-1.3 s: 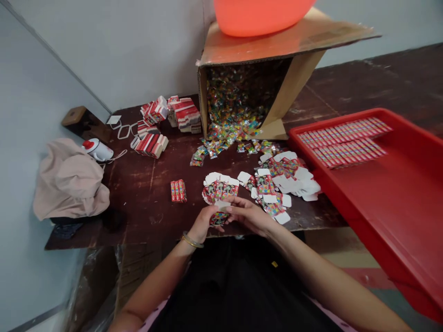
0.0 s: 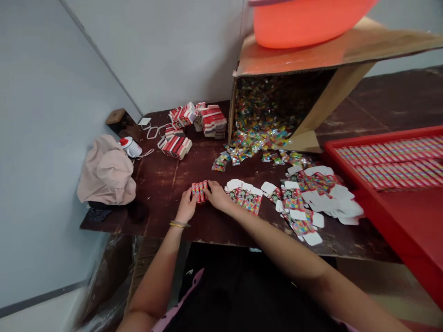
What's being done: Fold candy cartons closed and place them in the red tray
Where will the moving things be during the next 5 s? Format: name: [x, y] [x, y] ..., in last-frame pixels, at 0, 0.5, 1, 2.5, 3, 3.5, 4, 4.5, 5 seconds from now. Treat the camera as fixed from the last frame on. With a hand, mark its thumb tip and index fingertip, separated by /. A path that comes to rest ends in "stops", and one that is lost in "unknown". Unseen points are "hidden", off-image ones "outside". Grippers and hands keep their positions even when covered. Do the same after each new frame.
red printed candy carton: [253, 202] [257, 204] [254, 234] [255, 264] [249, 258] [231, 221] [219, 217] [233, 220] [236, 219]
small clear candy packet: hidden hidden hidden hidden hidden hidden [228, 198] [237, 209] hidden
left hand: [196, 193]/[193, 185] [243, 221]/[249, 221] [271, 243]/[263, 242] [260, 248]/[261, 233] [251, 248]/[252, 235] [238, 226]/[238, 221] [224, 217]/[223, 211] [242, 223]/[239, 212] [230, 204]/[240, 210]
right hand: [206, 187]/[205, 181] [267, 230]/[258, 223] [256, 231]/[255, 229] [259, 243]/[254, 252] [258, 264]/[248, 244] [227, 184]/[223, 179] [227, 194]/[225, 189] [242, 212]/[239, 211] [249, 214]/[245, 209]

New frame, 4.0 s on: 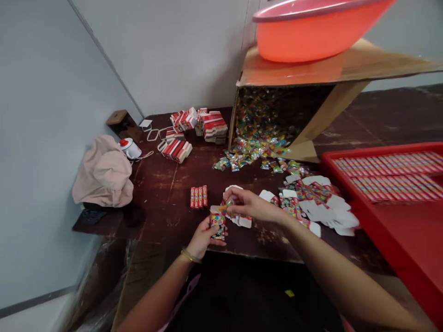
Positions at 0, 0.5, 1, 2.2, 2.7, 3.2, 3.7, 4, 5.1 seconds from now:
red printed candy carton: [217, 224] [231, 227] [233, 227] [220, 223] [210, 195] [206, 196] stops
red printed candy carton: [248, 204] [248, 204] [248, 204] [248, 204] [248, 204] [246, 205] [252, 235] [258, 239] [264, 272]
small clear candy packet: [226, 205] [235, 216] hidden hidden hidden hidden hidden hidden hidden
left hand: [222, 225]/[221, 217] [240, 231]/[237, 220] [229, 212]/[238, 217] [226, 227]/[229, 219] [199, 203]/[193, 192] [218, 213]/[219, 208] [263, 244]/[259, 241] [270, 251]/[262, 250] [258, 258]/[260, 244]
right hand: [226, 201]/[224, 196] [241, 220]/[238, 219] [248, 222]/[244, 217] [230, 218]/[221, 214] [209, 189]/[208, 185] [259, 225]/[250, 219] [250, 233]/[249, 231] [261, 237]/[259, 239] [265, 249]/[261, 268]

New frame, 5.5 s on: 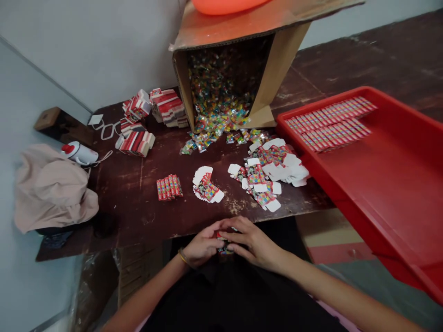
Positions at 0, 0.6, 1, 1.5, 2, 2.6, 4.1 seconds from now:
red printed candy carton: [224, 243] [214, 217] [209, 208] [215, 208] [212, 208] [210, 207] [178, 183]
small clear candy packet: hidden hidden [227, 145] [212, 194] hidden hidden hidden
left hand: [227, 245]/[231, 222] [217, 226]/[220, 216] [211, 203]/[215, 205] [221, 204]/[221, 201] [211, 196]/[220, 201] [213, 208]/[218, 200] [213, 213]/[216, 208]
right hand: [229, 244]/[218, 234] [214, 170]/[210, 168] [228, 149]/[225, 146] [220, 194]/[217, 195] [222, 201]/[221, 199] [215, 198]/[207, 197] [222, 202]/[218, 201]

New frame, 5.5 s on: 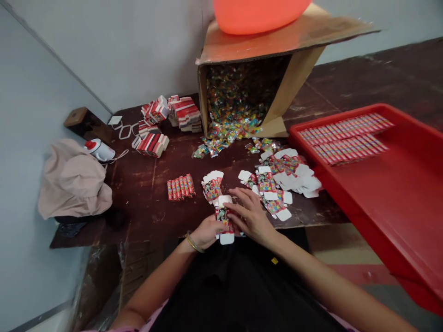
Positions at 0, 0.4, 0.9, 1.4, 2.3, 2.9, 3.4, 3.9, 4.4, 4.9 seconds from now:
red printed candy carton: [225, 219] [229, 227] [240, 246] [232, 247] [225, 215] [217, 193] [223, 201] [221, 208] [216, 213] [217, 211]
small clear candy packet: hidden hidden hidden hidden [252, 144] [243, 154] [226, 190] hidden hidden hidden
left hand: [233, 230]/[235, 224] [242, 228]/[237, 232] [241, 240]/[238, 232] [231, 237]/[230, 218] [223, 224]/[224, 209] [221, 200]/[223, 197] [225, 205]/[224, 190] [222, 198]/[229, 203] [216, 202]/[226, 204] [220, 211]/[224, 206]
right hand: [231, 213]/[226, 207] [236, 223]/[237, 224] [247, 231]/[248, 231] [237, 224]/[232, 233] [231, 206]/[225, 203] [246, 155]/[244, 158] [227, 188]/[230, 190] [225, 200]/[223, 202] [222, 204]/[213, 201] [221, 199]/[214, 199]

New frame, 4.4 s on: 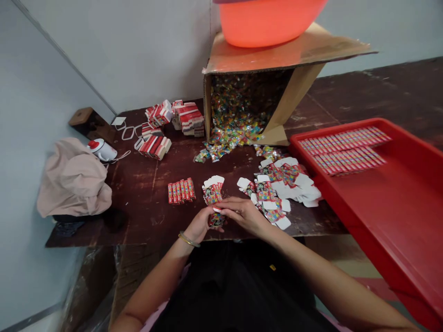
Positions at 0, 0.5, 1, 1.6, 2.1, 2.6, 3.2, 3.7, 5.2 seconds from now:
red printed candy carton: [216, 219] [217, 217] [205, 199] [191, 187] stops
red printed candy carton: hidden hidden hidden [218, 204] [225, 224] [229, 233] [236, 247] [233, 254] [230, 215]
left hand: [216, 208]/[226, 210] [220, 217]/[224, 212] [213, 207]/[212, 195] [173, 195]/[164, 185] [236, 225]/[234, 222] [239, 238]/[238, 239] [235, 238]/[235, 232] [233, 239]/[232, 228] [232, 218]/[235, 210]
right hand: [222, 210]/[214, 207] [221, 205]/[214, 205] [207, 198]/[204, 190] [216, 212]/[212, 199] [229, 225]/[223, 219] [232, 226]/[233, 226] [244, 230]/[243, 231] [236, 241]/[232, 238] [249, 155]/[249, 155]

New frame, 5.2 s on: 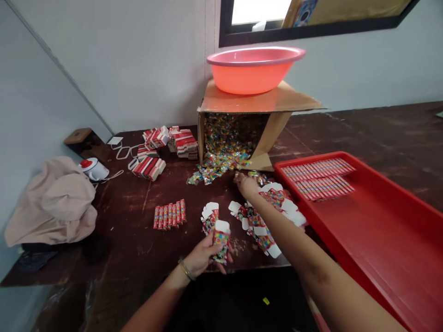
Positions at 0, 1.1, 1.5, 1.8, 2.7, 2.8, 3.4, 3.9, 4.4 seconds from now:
red printed candy carton: [221, 243] [211, 240] [208, 243] [206, 246] [187, 210] stops
red printed candy carton: hidden hidden hidden hidden [215, 230] [217, 231] [217, 255] [224, 254] [235, 289]
left hand: [223, 246]/[226, 236] [208, 228]/[218, 237] [208, 232]/[217, 233] [208, 244]/[214, 237] [184, 232]/[187, 226] [204, 240]/[207, 239] [230, 264]/[226, 266] [226, 249]/[219, 235] [229, 269]/[230, 268]
right hand: [239, 180]/[239, 179] [219, 231]/[215, 225] [211, 233]/[204, 238] [210, 233]/[203, 231] [220, 242]/[215, 229] [227, 246]/[219, 239] [216, 252]/[218, 251] [227, 244]/[231, 236] [240, 275]/[235, 269]

